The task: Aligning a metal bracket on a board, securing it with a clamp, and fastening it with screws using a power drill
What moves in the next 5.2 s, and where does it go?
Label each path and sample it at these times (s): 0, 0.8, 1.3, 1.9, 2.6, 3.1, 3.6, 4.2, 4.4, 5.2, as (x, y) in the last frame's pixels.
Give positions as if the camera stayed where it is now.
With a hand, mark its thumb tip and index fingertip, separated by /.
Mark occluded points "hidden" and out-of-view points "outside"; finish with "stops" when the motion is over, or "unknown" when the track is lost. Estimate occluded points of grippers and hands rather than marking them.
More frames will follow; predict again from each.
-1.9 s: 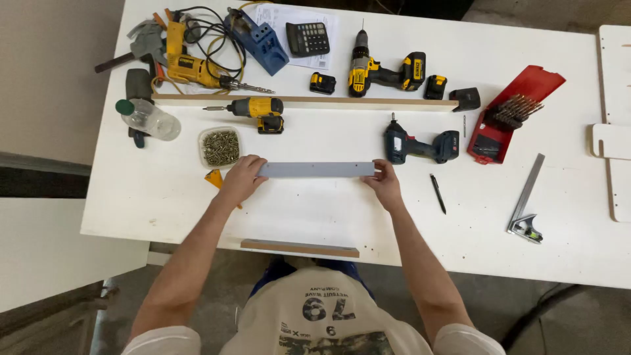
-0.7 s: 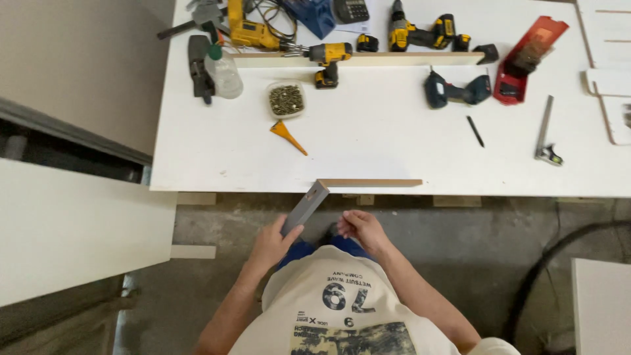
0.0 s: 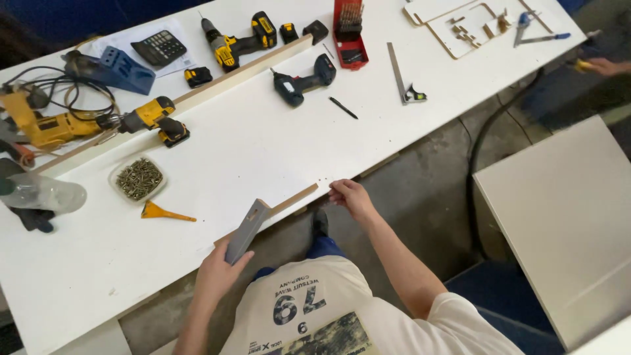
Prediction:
gray strip with drilled holes: (246, 232) (256, 172) stops
gray and orange bar clamp: (10, 136) (10, 136) (10, 136) outside outside outside (323, 200) (328, 237) (315, 257) (306, 285)
left hand: (251, 253)/(233, 236) (277, 170)/(266, 151) outside outside outside outside (283, 236)/(272, 249) (302, 262)/(294, 292) (294, 277)/(286, 313) (286, 312)/(285, 314)
right hand: (335, 182)/(329, 188) (324, 145)/(321, 151) (209, 197)/(214, 208) (125, 243)/(130, 252) (113, 247)/(118, 256) (125, 154)/(122, 144) (328, 236)/(322, 232) (359, 279)/(334, 297) (344, 294)/(338, 322) (325, 330)/(308, 354)

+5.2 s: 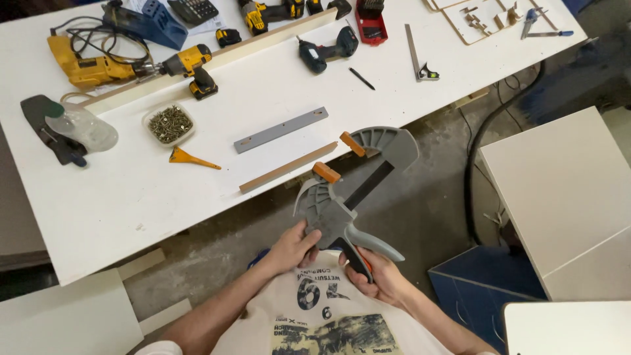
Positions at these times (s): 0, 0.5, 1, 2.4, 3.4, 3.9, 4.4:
gray strip with drilled holes: (281, 130) (281, 130) (281, 130) (281, 130) (281, 130) (282, 128) (291, 149)
gray and orange bar clamp: (340, 205) (345, 204) (349, 203) (422, 147) (386, 98) stops
left hand: (320, 231)/(316, 237) (317, 228)/(319, 235) (325, 220)/(319, 228) (369, 179)/(355, 170) (303, 189)/(297, 197) (246, 156)/(236, 145) (248, 176)/(240, 161)
right hand: (357, 242)/(341, 262) (359, 240)/(342, 258) (359, 239)/(343, 257) (409, 179)/(406, 181) (383, 118)/(403, 112) (327, 125)/(323, 101) (337, 128)/(338, 119)

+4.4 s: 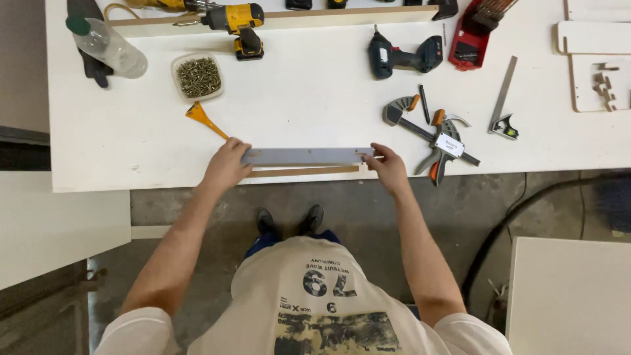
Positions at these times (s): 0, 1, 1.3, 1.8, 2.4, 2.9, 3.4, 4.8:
gray strip with drilled holes: (308, 156) (298, 175) (295, 177) stops
left hand: (250, 167)/(249, 148) (241, 176)/(235, 170) (238, 178)/(235, 170) (238, 180)/(237, 177) (237, 180)/(239, 174) stops
right hand: (365, 156)/(372, 145) (350, 175)/(357, 168) (349, 175)/(353, 169) stops

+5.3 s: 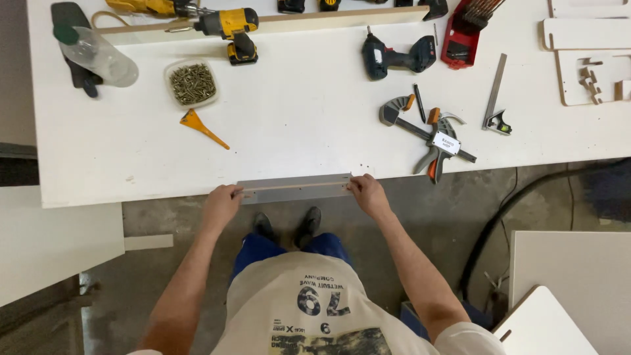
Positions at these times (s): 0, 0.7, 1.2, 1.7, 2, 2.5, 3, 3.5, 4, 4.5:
gray strip with drilled holes: (296, 193) (295, 180) (293, 181) (293, 182) (293, 183) (295, 171) (301, 133) (291, 121) (289, 126) (295, 129)
left hand: (241, 196)/(242, 190) (236, 183)/(241, 178) (240, 181)/(240, 177) (240, 185)/(238, 179) (244, 186)/(236, 179) (246, 160)/(239, 150) (301, 82)/(298, 71) (315, 79)/(314, 71) (313, 79)/(312, 68) (266, 136)/(259, 142)
right hand: (352, 187)/(351, 181) (349, 169)/(351, 167) (347, 174)/(350, 172) (345, 174)/(349, 170) (344, 177)/(346, 173) (346, 174)/(347, 172) (310, 184)/(308, 190) (274, 162)/(275, 172) (315, 71)/(326, 67) (318, 77)/(321, 74)

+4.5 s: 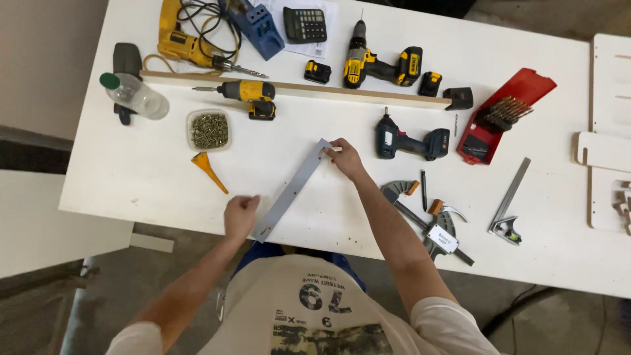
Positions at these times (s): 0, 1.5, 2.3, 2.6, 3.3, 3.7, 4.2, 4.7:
gray strip with drilled holes: (292, 191) (280, 233) (283, 232) (283, 232) (284, 232) (283, 233) stops
left hand: (259, 197)/(253, 199) (229, 229)/(223, 227) (230, 232)/(231, 226) (228, 232)/(231, 227) (231, 231)/(231, 228) (230, 231)/(230, 229) (227, 237)/(225, 228) (226, 233)/(224, 230)
right hand: (324, 150)/(329, 145) (330, 247)/(339, 248) (335, 251)/(338, 246) (336, 249)/(340, 246) (337, 249)/(338, 246) (336, 250)/(337, 249) stops

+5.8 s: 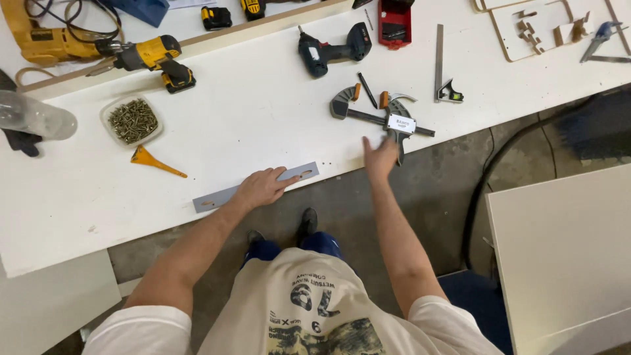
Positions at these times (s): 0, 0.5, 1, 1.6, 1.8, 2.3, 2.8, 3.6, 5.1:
gray strip with drilled holes: (255, 187) (257, 187) (259, 186) (261, 185) (260, 185) (260, 185) (257, 185) (257, 187) (230, 194)
gray and orange bar clamp: (390, 121) (399, 127) (348, 216) (302, 219) (302, 220) (332, 207) (409, 179) (388, 144) (302, 171)
left hand: (283, 188)/(298, 178) (285, 187)/(299, 177) (285, 187)/(296, 177) (287, 187)/(290, 176) (287, 187)/(289, 176) (287, 186)/(290, 176) (287, 184)/(289, 175) (289, 186)/(290, 177) (282, 179)/(284, 158)
right hand: (363, 138)/(381, 140) (393, 144)/(416, 142) (348, 234)/(350, 224) (301, 231)/(304, 222) (300, 231)/(303, 219) (326, 221)/(327, 222) (403, 191)/(431, 191) (388, 174)/(408, 157) (307, 189)/(308, 195)

